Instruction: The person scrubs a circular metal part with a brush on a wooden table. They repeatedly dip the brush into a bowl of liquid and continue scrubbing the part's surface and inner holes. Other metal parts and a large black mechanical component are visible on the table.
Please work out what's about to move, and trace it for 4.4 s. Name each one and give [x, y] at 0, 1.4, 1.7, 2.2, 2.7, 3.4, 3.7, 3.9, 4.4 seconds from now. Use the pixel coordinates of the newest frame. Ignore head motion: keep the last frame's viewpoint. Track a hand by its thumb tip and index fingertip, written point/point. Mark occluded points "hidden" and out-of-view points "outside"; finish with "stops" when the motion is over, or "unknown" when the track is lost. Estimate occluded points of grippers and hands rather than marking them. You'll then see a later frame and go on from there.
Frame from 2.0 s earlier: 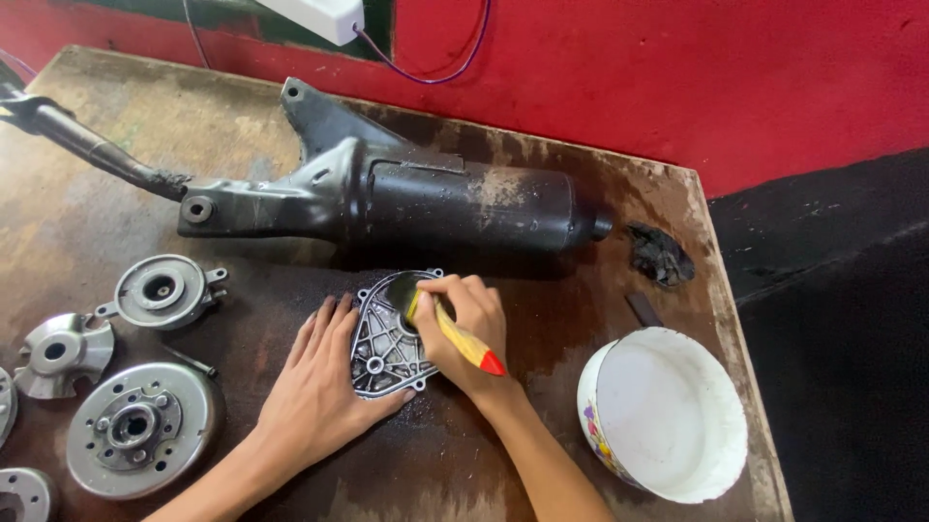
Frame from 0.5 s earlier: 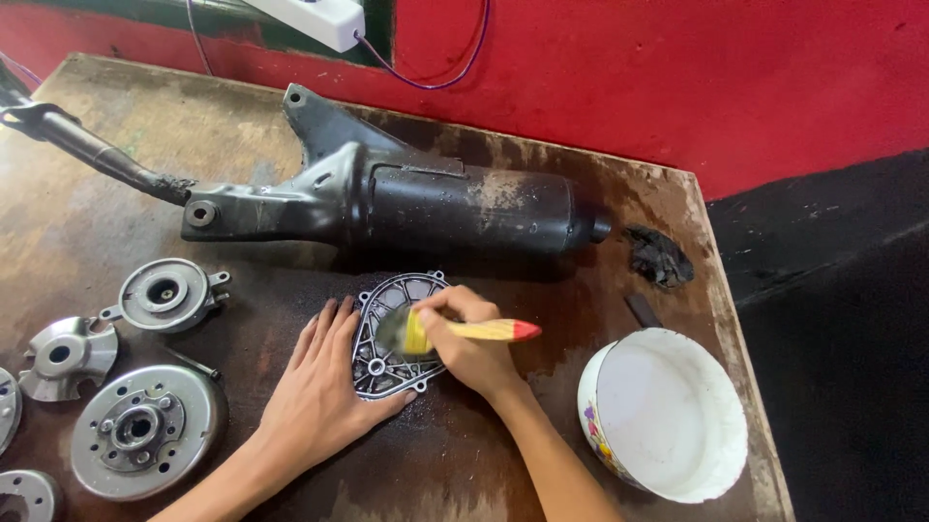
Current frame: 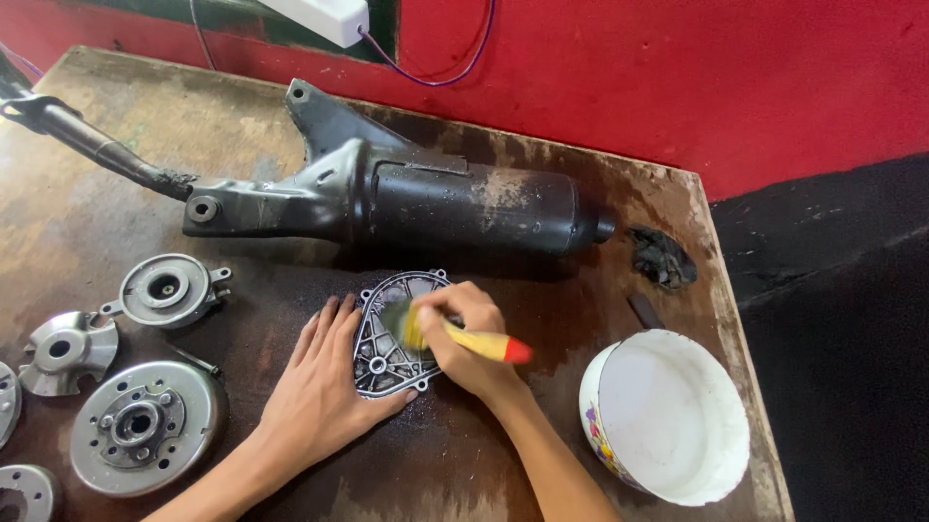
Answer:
yellow paintbrush with red tip: [456, 336] [455, 336] [451, 338] [451, 342] [456, 335] [456, 330] [457, 324] [454, 332] [429, 323]
left hand: [409, 396]/[350, 299] [408, 395]/[349, 299] [407, 395]/[350, 299] [404, 394]/[351, 299] [407, 395]/[350, 300] [411, 396]/[352, 301] [408, 396]/[350, 300] [408, 396]/[349, 300] [386, 385]/[327, 291]
right hand: [433, 305]/[429, 298] [431, 306]/[426, 302] [424, 309]/[420, 305] [427, 310]/[423, 303] [431, 305]/[429, 297] [427, 302]/[424, 295] [433, 302]/[427, 299] [425, 307]/[420, 302] [396, 299]/[394, 300]

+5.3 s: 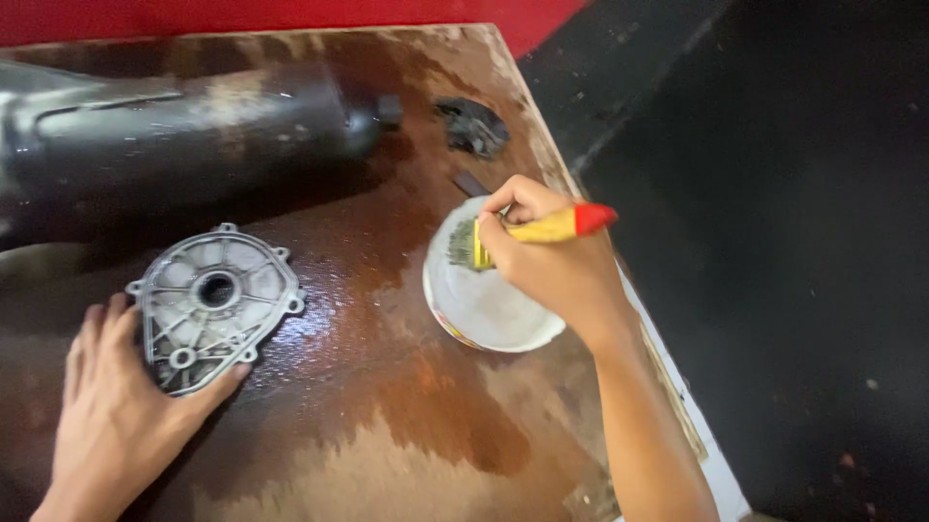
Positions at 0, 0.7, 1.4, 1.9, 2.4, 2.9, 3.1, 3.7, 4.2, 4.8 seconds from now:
yellow paintbrush with red tip: [525, 232] [421, 305] [427, 276] [431, 277] [413, 304] [412, 319] [421, 302] [419, 312] [416, 309] [419, 318]
left hand: [236, 371]/[112, 297] [414, 389]/[350, 300] stops
right hand: [483, 221]/[488, 224] [389, 301]/[394, 299] [415, 255]/[419, 258] [407, 278]/[405, 286] [384, 297]/[385, 293] [394, 297]/[397, 296] [405, 273]/[409, 273] [404, 280]/[408, 282] [395, 293]/[400, 293] [398, 296]/[403, 287]

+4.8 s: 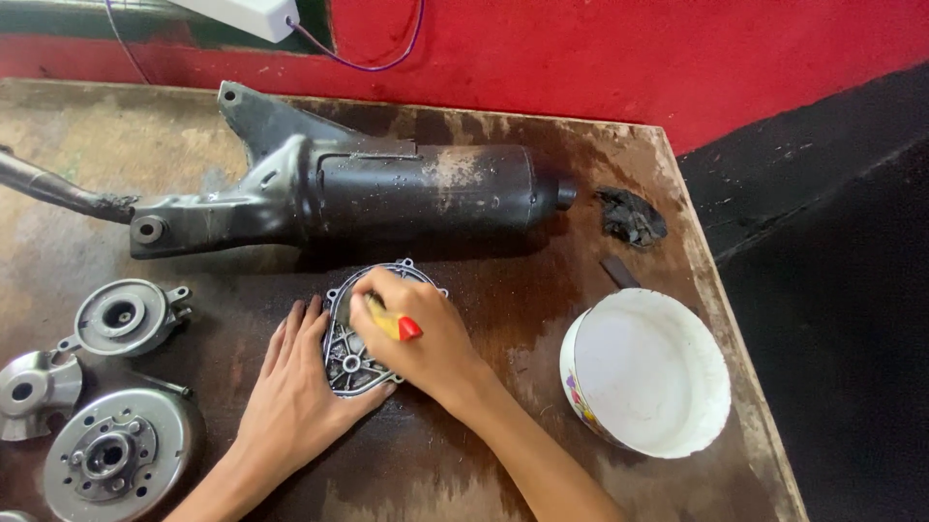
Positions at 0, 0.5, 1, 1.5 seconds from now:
yellow paintbrush with red tip: [383, 318] [391, 314] [402, 308] [408, 304]

